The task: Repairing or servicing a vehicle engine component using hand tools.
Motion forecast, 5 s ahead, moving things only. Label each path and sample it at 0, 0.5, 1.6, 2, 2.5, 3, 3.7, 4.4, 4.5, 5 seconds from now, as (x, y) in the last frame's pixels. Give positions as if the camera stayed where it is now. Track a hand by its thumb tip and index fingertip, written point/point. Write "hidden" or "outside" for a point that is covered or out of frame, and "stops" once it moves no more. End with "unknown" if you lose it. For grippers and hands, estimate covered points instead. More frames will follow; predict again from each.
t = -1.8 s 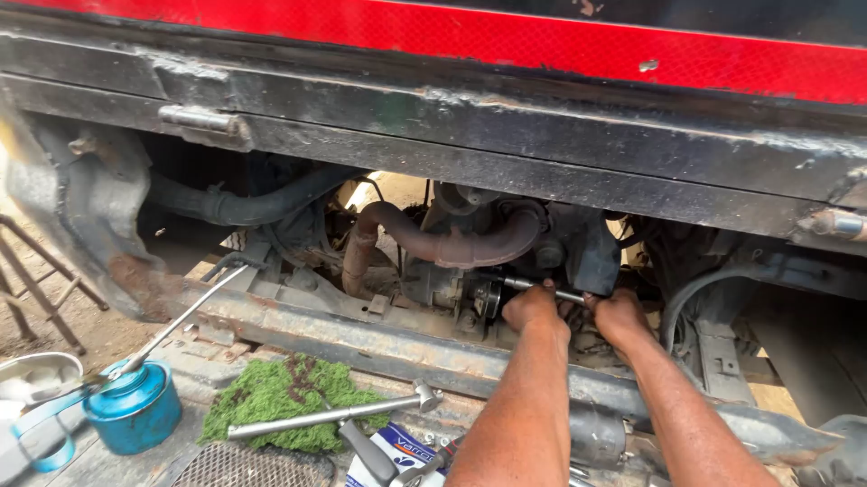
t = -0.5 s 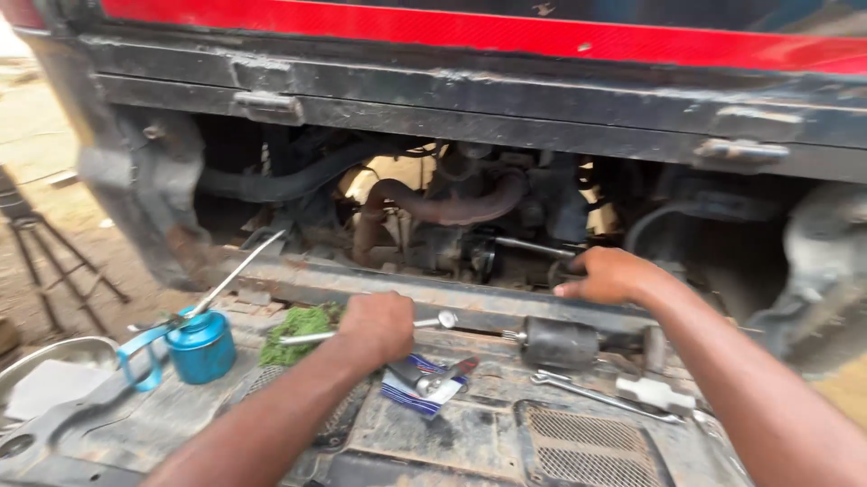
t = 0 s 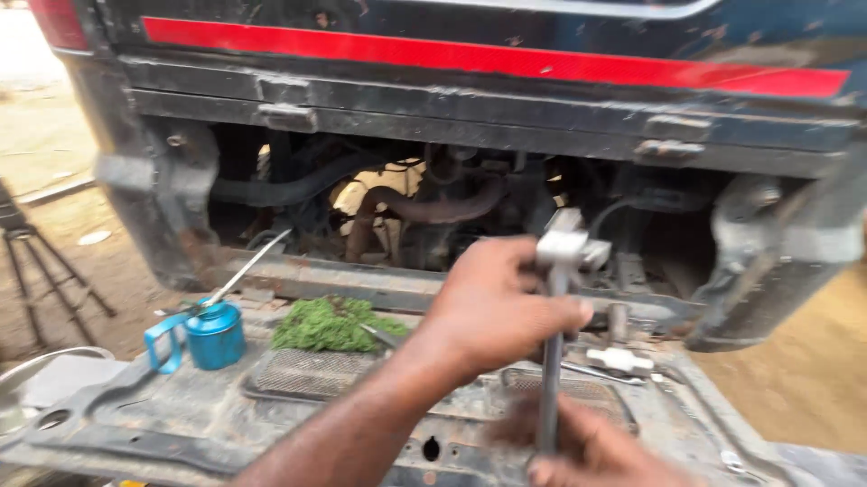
steel sliding T-handle wrench: (554, 345) hidden (566, 306) (570, 293) (583, 283) (576, 284) (572, 216) (571, 222) (570, 219) (564, 270)
left hand: (571, 313)/(563, 276) (480, 308)/(509, 296) (533, 255)/(533, 253) (536, 249)/(535, 246) (534, 249)/(533, 242) (532, 248)/(532, 249) (543, 248)/(529, 250) (542, 243)/(532, 248) (545, 245)/(537, 250) (545, 249)/(535, 247)

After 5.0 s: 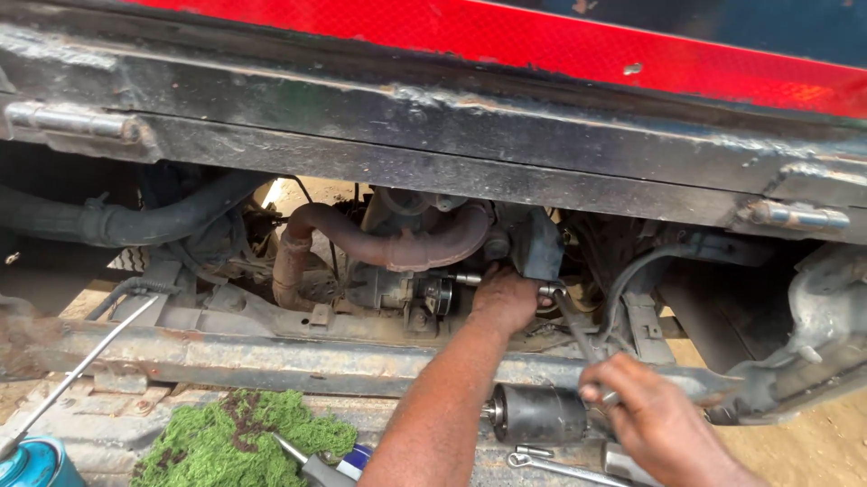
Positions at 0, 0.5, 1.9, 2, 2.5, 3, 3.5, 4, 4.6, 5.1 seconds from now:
steel sliding T-handle wrench: (583, 345) (593, 378) (639, 369) (643, 395) outside outside outside hidden hidden hidden
steel extension bar with socket: (501, 284) (503, 282) (525, 304) (515, 306) (679, 355) (472, 364) outside (208, 442) outside outside
green cotton waste wad: (241, 441) (241, 441) (241, 441) (241, 441) (241, 441) (241, 441) (241, 441) (259, 458) (41, 420) (64, 426)
grey-handled ratchet tool: (322, 472) (322, 472) (322, 472) (322, 472) (322, 472) (322, 472) (322, 472) (322, 472) (435, 416) (375, 452)
left hand: (552, 301)/(536, 290) (549, 298)/(527, 290) (561, 323)/(559, 302) (564, 325)/(559, 305) outside/(828, 425) (482, 398)/(495, 307) outside (221, 479)/(203, 456) (21, 441)/outside (86, 438)/(59, 410)
right hand: (593, 395)/(588, 374) (606, 454)/(603, 435) (644, 381)/(641, 361) (652, 433)/(655, 407) outside/(832, 461) outside outside/(586, 475) outside/(438, 441) (452, 441)/(437, 400) outside/(367, 473)

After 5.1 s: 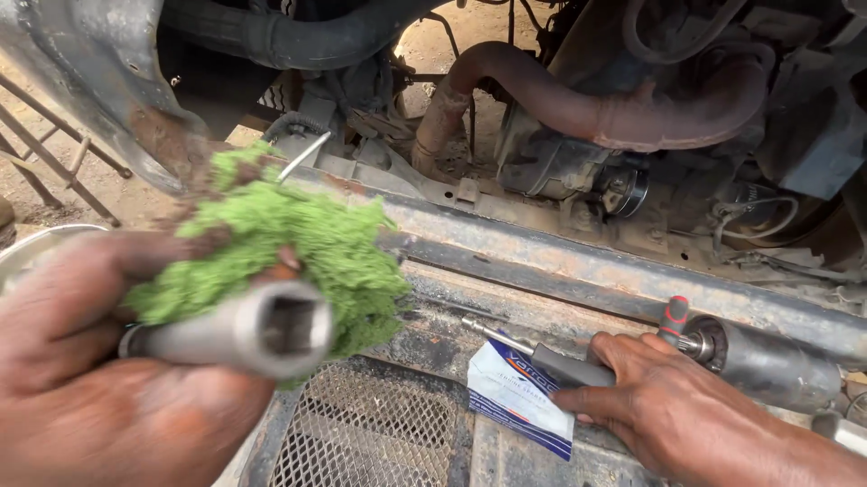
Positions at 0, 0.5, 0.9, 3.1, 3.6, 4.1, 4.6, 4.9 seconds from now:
steel extension bar with socket: (224, 335) (365, 308) (359, 311) (367, 287) outside hidden hidden outside
green cotton waste wad: (278, 257) (383, 309) (384, 311) (341, 254) stops
grey-handled ratchet tool: (569, 371) (551, 419) (551, 419) (551, 419) (551, 419) (551, 419) (551, 419) hidden
blue and white plastic packet: (522, 395) (569, 321) (578, 278) (490, 321) stops
left hand: (310, 276)/(275, 236) (361, 324)/(335, 290) (378, 333)/(334, 268) (368, 285)/(366, 253) outside unknown
right hand: (593, 424)/(549, 390) (610, 384)/(586, 372) (618, 407)/(623, 361) outside outside outside outside outside

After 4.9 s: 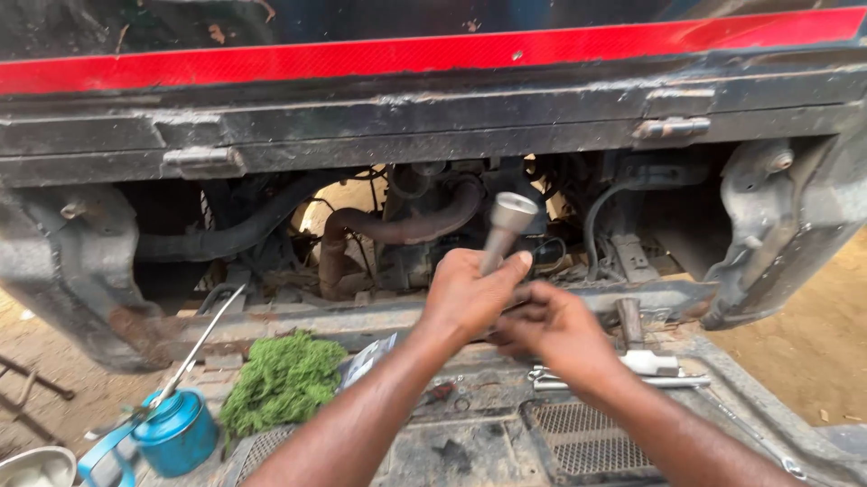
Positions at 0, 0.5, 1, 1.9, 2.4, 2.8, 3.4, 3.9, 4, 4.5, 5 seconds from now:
steel extension bar with socket: (496, 253) (493, 267) (508, 268) (505, 263) (499, 273) (503, 271) (502, 268) (506, 264) (505, 267) (499, 274) (495, 278)
left hand: (525, 251)/(513, 284) (506, 285)/(503, 283) (492, 290)/(494, 278) (428, 288)/(429, 290) (452, 290)/(444, 292) (463, 282)/(460, 278) (463, 277)/(465, 271) (464, 276)/(465, 271) (464, 276)/(462, 270) (505, 289)/(496, 291) (517, 305)/(507, 294)
right hand: (496, 330)/(497, 313) (526, 290)/(517, 271) (520, 274)/(503, 255) (519, 241)/(529, 251) (513, 263)/(518, 257) (518, 273)/(517, 268) (515, 259)/(512, 265) (516, 243)/(511, 251) (512, 241)/(508, 250) (500, 275)/(506, 263) (509, 263)/(520, 260)

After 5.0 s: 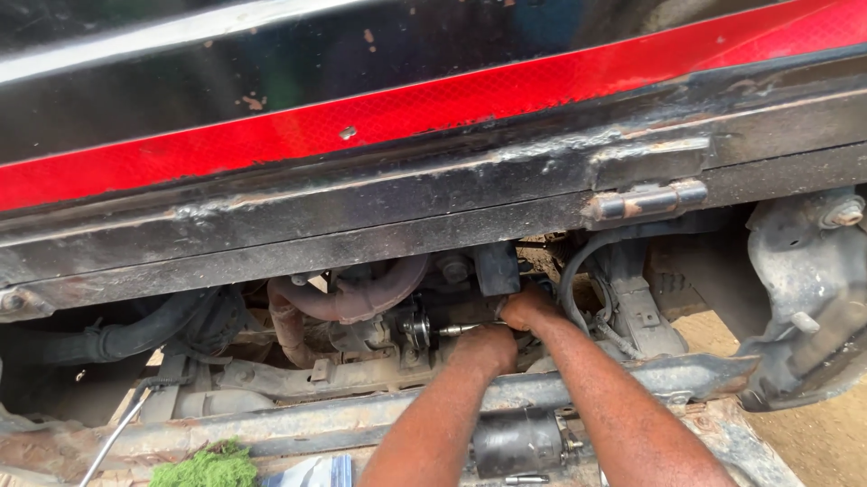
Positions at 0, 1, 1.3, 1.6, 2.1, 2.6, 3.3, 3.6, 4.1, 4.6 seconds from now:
left hand: (507, 369)/(499, 350) (513, 373)/(502, 347) (517, 367)/(499, 338) (484, 306)/(485, 307) (489, 311)/(491, 311) (496, 305)/(497, 305) (497, 303)/(500, 303) (498, 305)/(499, 306) (496, 309)/(494, 303) (493, 305)/(491, 304)
right hand: (503, 305)/(519, 296) (518, 312)/(527, 299) (518, 310)/(525, 298) (523, 308)/(521, 302) (519, 318)/(522, 319) (515, 319)/(513, 332) (522, 310)/(521, 328) (521, 299)/(517, 303) (512, 301)/(507, 302) (506, 294)/(505, 301)

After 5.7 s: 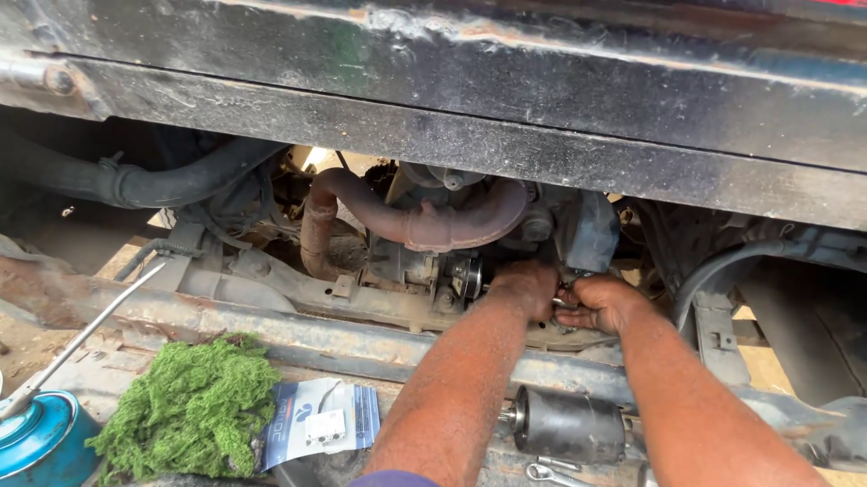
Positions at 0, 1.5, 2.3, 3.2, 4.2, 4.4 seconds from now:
left hand: (544, 315)/(541, 294) (549, 293)/(551, 285) (518, 339)/(535, 321) (531, 320)/(529, 317) (558, 269)/(556, 273) (559, 271)/(556, 271)
right hand: (563, 285)/(557, 286) (568, 289)/(564, 297) (560, 291)/(569, 306) (561, 311)/(565, 306) (560, 304)/(564, 282) (565, 302)/(568, 280)

